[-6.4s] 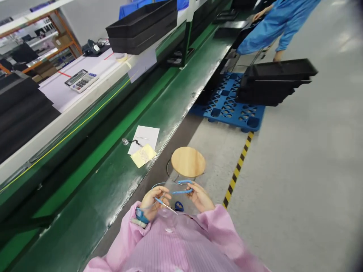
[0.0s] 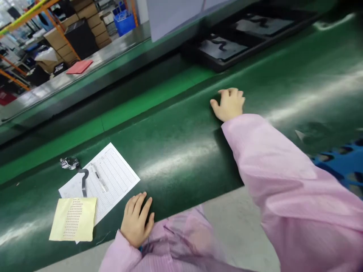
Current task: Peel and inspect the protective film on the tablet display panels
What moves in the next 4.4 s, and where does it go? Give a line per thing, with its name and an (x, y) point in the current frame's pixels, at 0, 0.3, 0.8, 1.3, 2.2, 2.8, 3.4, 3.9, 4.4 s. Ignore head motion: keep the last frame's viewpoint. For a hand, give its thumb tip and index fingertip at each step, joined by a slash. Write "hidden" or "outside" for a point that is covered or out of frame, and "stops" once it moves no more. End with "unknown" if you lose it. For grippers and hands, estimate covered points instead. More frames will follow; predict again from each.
black two-compartment foam tray: (247, 35) (222, 46) (203, 69) (167, 201) (140, 192) (141, 189) (132, 188) stops
tablet display panel with protective film: (220, 48) (213, 53) (194, 77) (150, 183) (135, 181) (135, 181) (142, 167) (126, 166) (110, 233)
left hand: (149, 211)/(152, 199) (147, 212)/(150, 200) (150, 217)/(150, 201) (141, 216)/(140, 198) (132, 213)/(135, 203) (131, 212)/(132, 207) (141, 204)/(139, 190) (115, 209)/(116, 189) unknown
right hand: (210, 100)/(219, 93) (205, 71)/(223, 64) (197, 101)/(209, 93) (148, 229)/(140, 223) (171, 219)/(166, 210) (187, 195)/(202, 194) (149, 160)/(161, 148) (148, 163)/(165, 143) (153, 204)/(149, 210)

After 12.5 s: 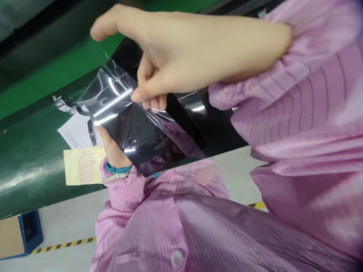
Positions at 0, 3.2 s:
tablet display panel with protective film: (150, 121) (153, 50)
left hand: (98, 120)/(118, 101) outside

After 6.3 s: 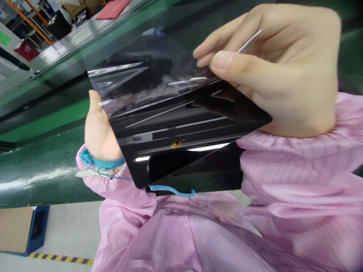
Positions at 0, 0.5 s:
tablet display panel with protective film: (176, 117) (166, 117)
left hand: (92, 91)/(115, 79) (60, 90)/(93, 60)
right hand: (204, 60)/(223, 73) (216, 60)/(219, 69)

